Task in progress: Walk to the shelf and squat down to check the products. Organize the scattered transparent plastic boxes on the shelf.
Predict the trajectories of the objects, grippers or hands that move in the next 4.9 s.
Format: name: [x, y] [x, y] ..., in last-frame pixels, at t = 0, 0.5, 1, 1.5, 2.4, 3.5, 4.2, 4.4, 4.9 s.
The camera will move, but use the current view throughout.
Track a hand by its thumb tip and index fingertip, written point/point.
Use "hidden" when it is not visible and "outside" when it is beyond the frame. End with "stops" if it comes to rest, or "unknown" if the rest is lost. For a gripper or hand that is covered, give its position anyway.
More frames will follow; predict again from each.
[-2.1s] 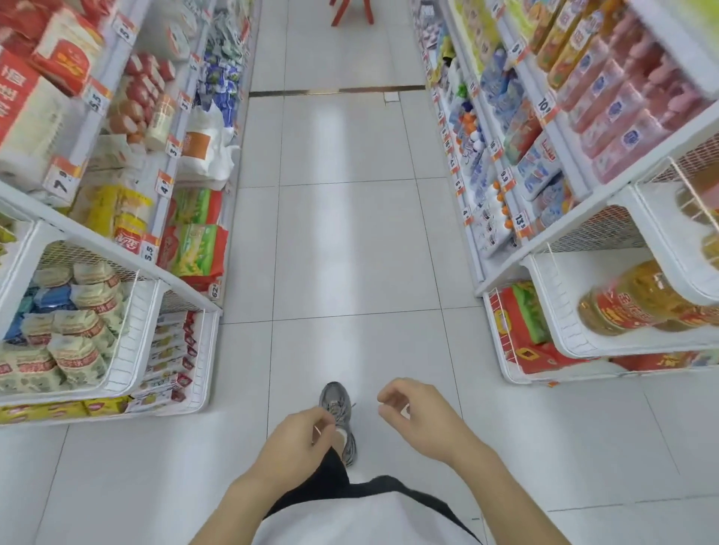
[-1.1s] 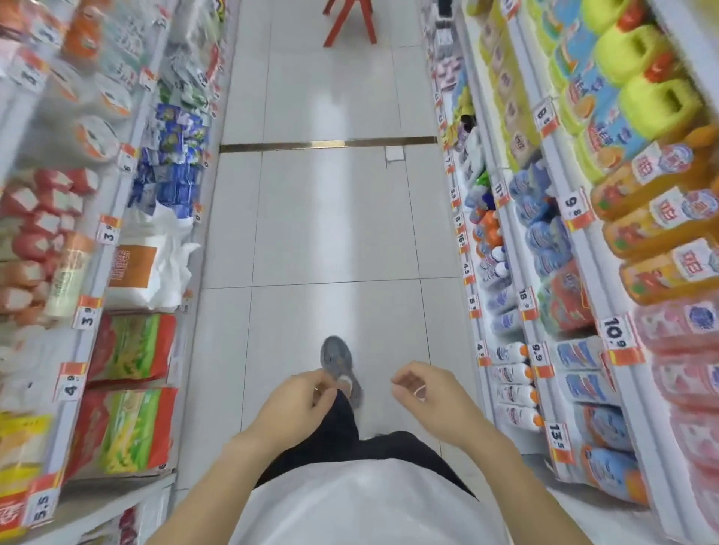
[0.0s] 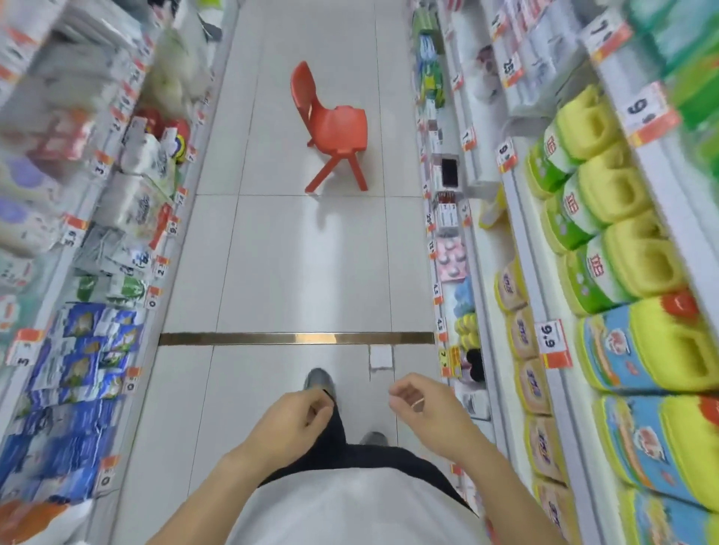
red and blue floss box: hidden hidden hidden hidden hidden [477, 54] [483, 57] [483, 48] [479, 31]
left hand: [329, 408]/[331, 417] [336, 149]/[338, 157] [376, 31]/[377, 38] outside outside [467, 52]/[477, 42] [473, 46]/[479, 42] [478, 48]/[479, 44] [481, 19]/[484, 21]
right hand: [393, 400]/[390, 399] [384, 156]/[383, 157] [415, 36]/[414, 38] outside [449, 1]/[449, 9] [461, 72]/[465, 69] [478, 64]/[494, 69] [478, 62]/[495, 56] [473, 48]/[496, 43]

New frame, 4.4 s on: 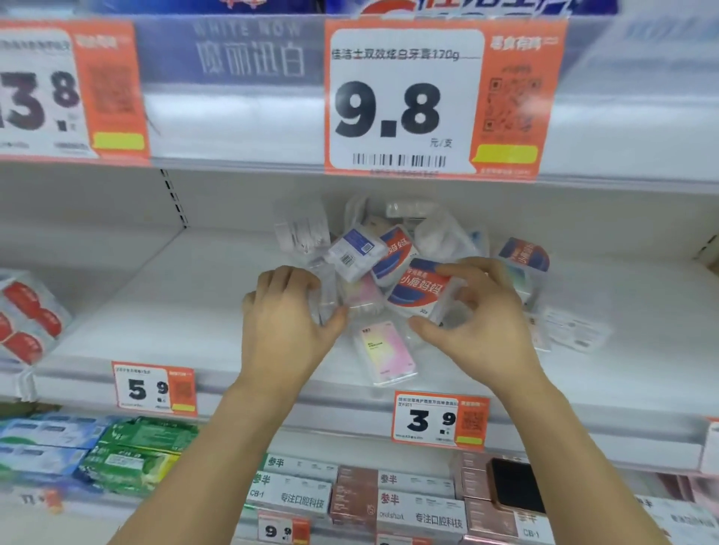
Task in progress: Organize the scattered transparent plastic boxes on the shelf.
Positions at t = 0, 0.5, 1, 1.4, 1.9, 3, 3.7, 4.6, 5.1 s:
red and blue floss box: [421, 289] [425, 269] [553, 285] outside outside outside stops
red and blue floss box: [324, 290] [339, 283] [444, 307] [657, 356] [716, 376] [699, 369] stops
red and blue floss box: hidden hidden hidden hidden hidden [487, 345] [487, 345] [468, 306] [128, 277]
clear plastic box pack: [573, 318] [573, 318] [573, 318] [573, 318] [573, 318] [555, 316] [531, 309] [555, 294] [280, 272]
pink-yellow gradient floss box: hidden hidden hidden [498, 329] [498, 329] [416, 302] [385, 316] hidden hidden
left hand: [344, 306]/[317, 297] [301, 256]/[307, 251] [434, 296]/[419, 276] [664, 339]/[628, 322] outside/[692, 357] [400, 262]/[429, 277] [494, 348]/[478, 317] [495, 339]/[458, 276] [146, 268]/[131, 258]
right hand: [412, 321]/[434, 270] [432, 317]/[463, 242] [529, 300]/[589, 261] outside outside [541, 346]/[570, 292] [570, 276]/[549, 300] [557, 332]/[600, 269] [246, 296]/[280, 234]

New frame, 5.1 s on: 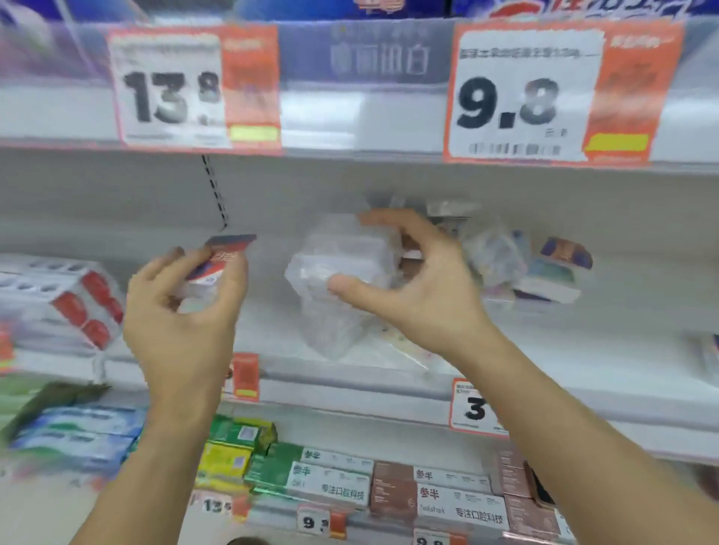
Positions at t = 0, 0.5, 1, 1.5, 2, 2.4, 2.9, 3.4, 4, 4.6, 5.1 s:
red and blue floss box: [216, 264] [154, 281] [491, 281] outside outside stops
clear plastic box pack: [343, 264] [254, 287] [188, 304] stops
clear plastic box pack: [331, 326] [331, 326] [331, 326] [331, 326] [331, 326] [331, 326] [331, 326] [347, 296] [393, 269] [288, 287] [285, 289]
clear plastic box pack: [494, 249] [494, 249] [494, 249] [494, 249] [502, 248] [509, 260] [509, 299] [509, 299] hidden hidden hidden
red and blue floss box: [441, 248] [441, 248] [441, 248] [441, 248] [441, 248] [441, 248] [437, 249] [506, 213] [509, 265] [466, 281] [499, 288]
pink-yellow gradient floss box: hidden [410, 313] [439, 312] [461, 311] [477, 310] [456, 303] [442, 307] [426, 303] stops
left hand: [234, 255]/[217, 246] [169, 288]/[140, 263] [504, 347]/[470, 255] [511, 344]/[511, 313] [494, 331]/[486, 297] [486, 296]/[466, 272] [461, 298]/[444, 277] [382, 297]/[350, 251] [388, 235]/[393, 234] [279, 310]/[290, 254] [312, 312]/[267, 282]
right hand: [332, 281]/[360, 224] [219, 274]/[223, 251] [537, 267]/[540, 253] outside [525, 284]/[531, 243] [521, 258]/[521, 241] [433, 262]/[442, 224] [495, 223]/[506, 209] [505, 309]/[527, 229] [470, 319]/[481, 242] [499, 326]/[518, 254]

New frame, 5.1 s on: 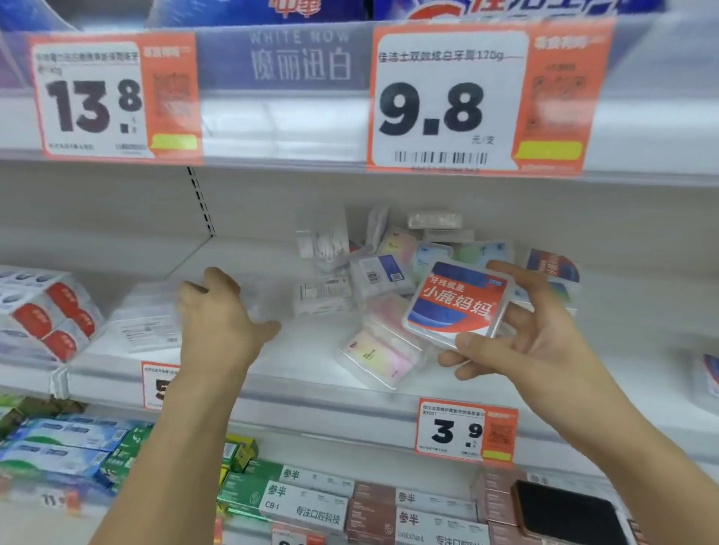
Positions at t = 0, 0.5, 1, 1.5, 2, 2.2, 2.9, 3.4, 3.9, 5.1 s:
clear plastic box pack: [258, 301] [238, 319] stops
clear plastic box pack: hidden [503, 321] [576, 329] [554, 336] [508, 329] [506, 326] [440, 271] [472, 266] [653, 320] [429, 298]
red and blue floss box: [458, 303] [625, 329] outside outside outside outside outside outside hidden hidden
red and blue floss box: [552, 266] [552, 266] [552, 266] [552, 266] [552, 266] [552, 266] [544, 264] [614, 244] outside [701, 302]
left hand: [279, 326]/[232, 295] [484, 340]/[473, 284] [562, 349]/[539, 285] [524, 347]/[506, 297] [432, 342]/[412, 289] [473, 333]/[441, 271] [451, 317]/[415, 253] [478, 303]/[429, 243] [619, 355]/[554, 276] [428, 341]/[410, 250]
right hand: [460, 343]/[478, 268] [668, 311]/[697, 291] outside [678, 337]/[678, 307] [492, 362]/[505, 304] [494, 358]/[508, 292] [556, 259]/[585, 250] [618, 241]/[671, 213] outside [456, 297]/[461, 265]

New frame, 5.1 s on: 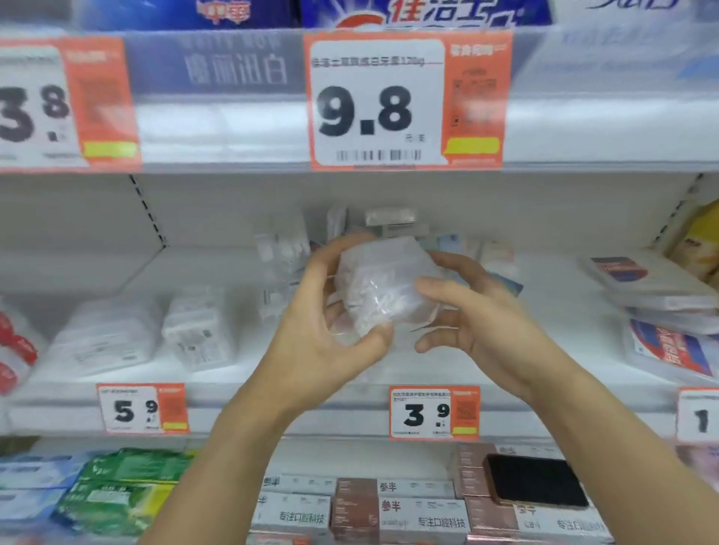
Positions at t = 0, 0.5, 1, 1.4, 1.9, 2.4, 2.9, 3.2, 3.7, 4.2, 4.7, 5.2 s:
clear plastic box pack: [200, 328] [200, 328] [174, 327] [184, 326] [187, 325] [188, 325] [187, 326] [194, 308] [158, 342] stops
clear plastic box pack: [385, 287] [144, 232] [92, 289] [75, 287] [75, 287] [75, 287] [75, 287] [75, 287] [75, 287] [75, 287] [75, 287] hidden
clear plastic box pack: [283, 247] [283, 247] [283, 247] [281, 234] [247, 248] [215, 290] [178, 280] [183, 285] [191, 293] stops
red and blue floss box: hidden hidden hidden hidden hidden hidden [263, 250] [261, 249] [255, 268] [278, 318] [286, 299] [530, 294]
red and blue floss box: hidden hidden hidden hidden hidden hidden hidden hidden hidden hidden [371, 255] [671, 283]
left hand: [392, 329]/[368, 245] [162, 336]/[163, 326] [172, 343]/[150, 295] [177, 330]/[141, 290] [175, 329]/[142, 285] [169, 329]/[132, 283] [174, 326]/[128, 285] [188, 300]/[165, 265] [244, 271]/[222, 272] [284, 307]/[275, 288] [286, 300]/[265, 273] [538, 316]/[514, 263]
right hand: [414, 286]/[419, 256] [180, 249]/[178, 212] [144, 265]/[145, 264] [261, 249]/[283, 211] [225, 254]/[253, 214] [207, 275]/[204, 272] [180, 283]/[182, 267] [274, 238]/[271, 237] [276, 297]/[263, 251] [314, 232]/[329, 228] [379, 270]/[367, 219] [690, 256]/outside

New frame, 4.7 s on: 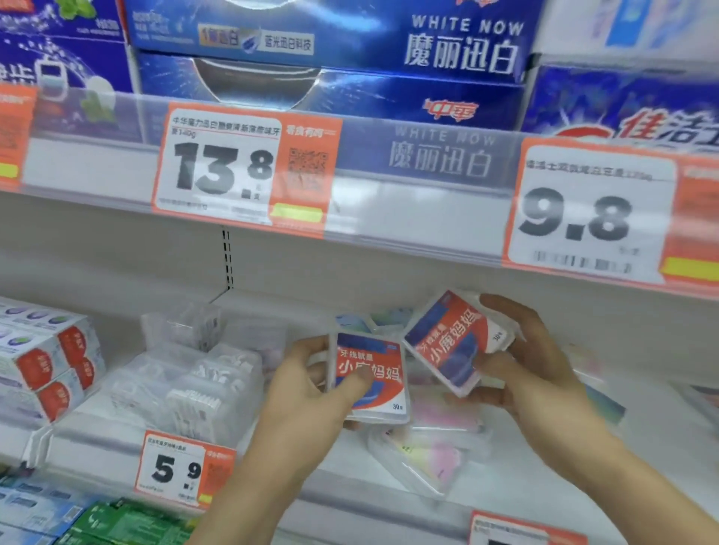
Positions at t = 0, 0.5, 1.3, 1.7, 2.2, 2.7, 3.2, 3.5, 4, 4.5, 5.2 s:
red and blue floss box: [370, 376] [671, 432] outside stops
red and blue floss box: [454, 340] outside outside outside stops
red and blue floss box: hidden hidden hidden hidden [585, 399] [585, 399] [556, 393] [586, 405] [589, 409] [603, 413] [613, 405]
blue-green gradient floss box: [577, 399] [577, 399] [577, 399] [577, 405] [580, 433] [523, 466] stops
pink-yellow gradient floss box: [444, 414] [444, 414] [444, 414] [439, 405] [433, 393] [464, 447] [461, 437] [468, 440] [481, 447] stops
small clear floss box: [464, 300] [464, 300] [464, 300] [464, 300] [464, 300] [464, 300] [464, 300] [464, 300] [477, 303] [489, 328] [488, 331]
left hand: [368, 378]/[349, 343] [679, 461]/[642, 386] [691, 468]/[665, 432] [484, 461]/[477, 379] [464, 401]/[447, 384] [522, 495]/[471, 392] [498, 483]/[463, 381] [519, 396]/[484, 360] [479, 347]/[472, 291] [488, 351]/[485, 315] [474, 342]/[471, 327]
right hand: [474, 363]/[472, 306] outside outside [582, 438]/[591, 380] [599, 445]/[600, 412] [548, 500]/[522, 433] [551, 396]/[547, 385] [564, 416]/[594, 372] [588, 410]/[606, 380] [600, 407]/[619, 382] [618, 399]/[633, 382]

